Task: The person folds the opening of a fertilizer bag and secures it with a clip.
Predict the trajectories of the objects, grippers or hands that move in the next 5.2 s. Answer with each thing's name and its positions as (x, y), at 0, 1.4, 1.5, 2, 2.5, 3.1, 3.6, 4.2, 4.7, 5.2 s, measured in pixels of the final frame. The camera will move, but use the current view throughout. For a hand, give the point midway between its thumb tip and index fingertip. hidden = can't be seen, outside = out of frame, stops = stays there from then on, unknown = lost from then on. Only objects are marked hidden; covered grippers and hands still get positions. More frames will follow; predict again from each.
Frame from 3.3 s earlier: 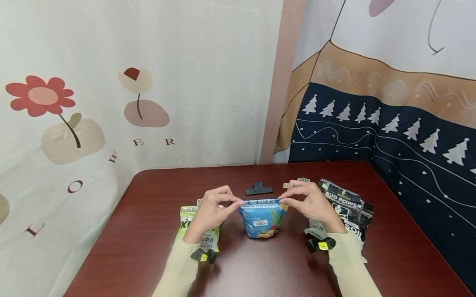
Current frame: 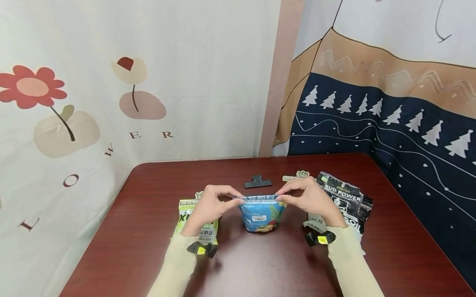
black bag clip: (258, 182) (258, 182) (258, 182) (258, 182) (256, 183) (257, 185) (260, 184) (263, 183) (266, 179) (269, 175)
right hand: (272, 198) (268, 181) (266, 181) (260, 177) (252, 180) (250, 181) (252, 180) (256, 180) (259, 176) (265, 172)

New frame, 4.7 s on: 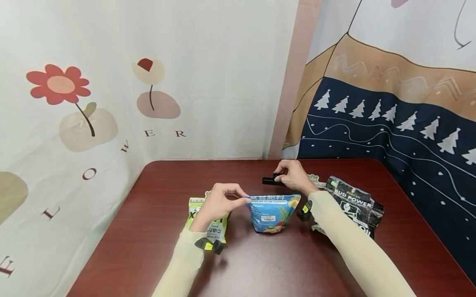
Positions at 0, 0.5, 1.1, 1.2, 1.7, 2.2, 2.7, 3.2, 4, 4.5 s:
black bag clip: (276, 180) (280, 176) (281, 177) (280, 177) (278, 182) (273, 188) (269, 193) (267, 196) (273, 197) (273, 196)
right hand: (269, 178) (275, 173) (278, 175) (278, 176) (274, 181) (270, 190) (267, 194) (264, 198) (271, 197) (282, 199)

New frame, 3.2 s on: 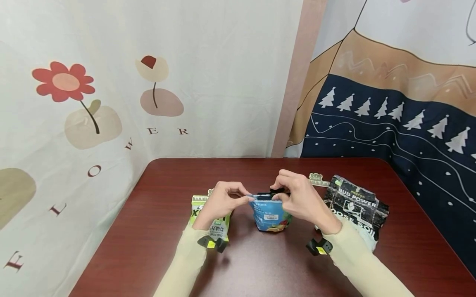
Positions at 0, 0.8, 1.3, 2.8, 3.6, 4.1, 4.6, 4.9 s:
blue fertilizer pouch: (273, 214) (276, 216) (276, 216) (263, 219) (261, 221) stops
left hand: (245, 200) (250, 199) (251, 199) (239, 196) (239, 201) (242, 196) (263, 185) (278, 183)
right hand: (267, 197) (274, 196) (285, 198) (269, 193) (268, 198) (272, 193) (301, 179) (326, 177)

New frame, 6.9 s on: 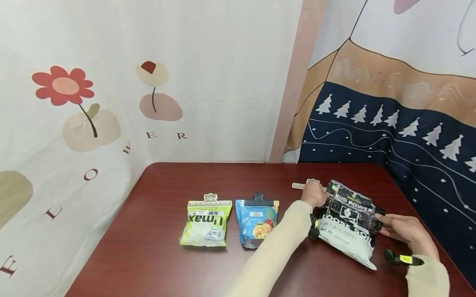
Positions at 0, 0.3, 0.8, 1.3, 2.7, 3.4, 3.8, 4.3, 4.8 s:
black and white soil bag: (348, 223) (348, 222) (345, 219) (340, 212) (336, 211) (337, 211) (338, 212) (337, 211) (336, 215)
left hand: (322, 197) (320, 196) (315, 190) (307, 184) (303, 196) (308, 195) (309, 195) (307, 194) (308, 199)
right hand: (375, 217) (371, 216) (366, 205) (362, 195) (368, 197) (363, 194) (364, 197) (365, 196) (364, 200)

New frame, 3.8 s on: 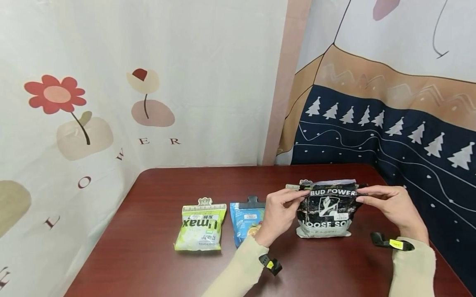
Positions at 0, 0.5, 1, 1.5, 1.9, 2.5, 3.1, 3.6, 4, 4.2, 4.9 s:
left hand: (300, 195) (299, 194) (300, 198) (300, 199) (308, 198) (325, 200) (321, 200) (319, 200) (315, 200) (314, 201) (308, 202)
right hand: (354, 195) (355, 194) (354, 198) (353, 198) (345, 197) (330, 200) (332, 200) (336, 199) (340, 199) (343, 200) (353, 200)

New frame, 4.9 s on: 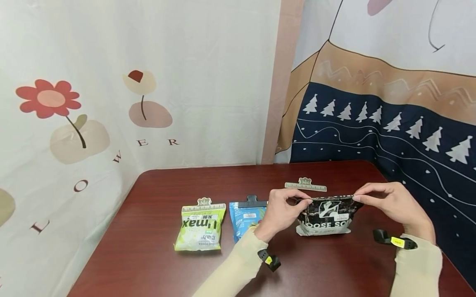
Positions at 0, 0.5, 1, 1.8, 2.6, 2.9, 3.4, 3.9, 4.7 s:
left hand: (306, 201) (301, 200) (296, 200) (296, 185) (300, 182) stops

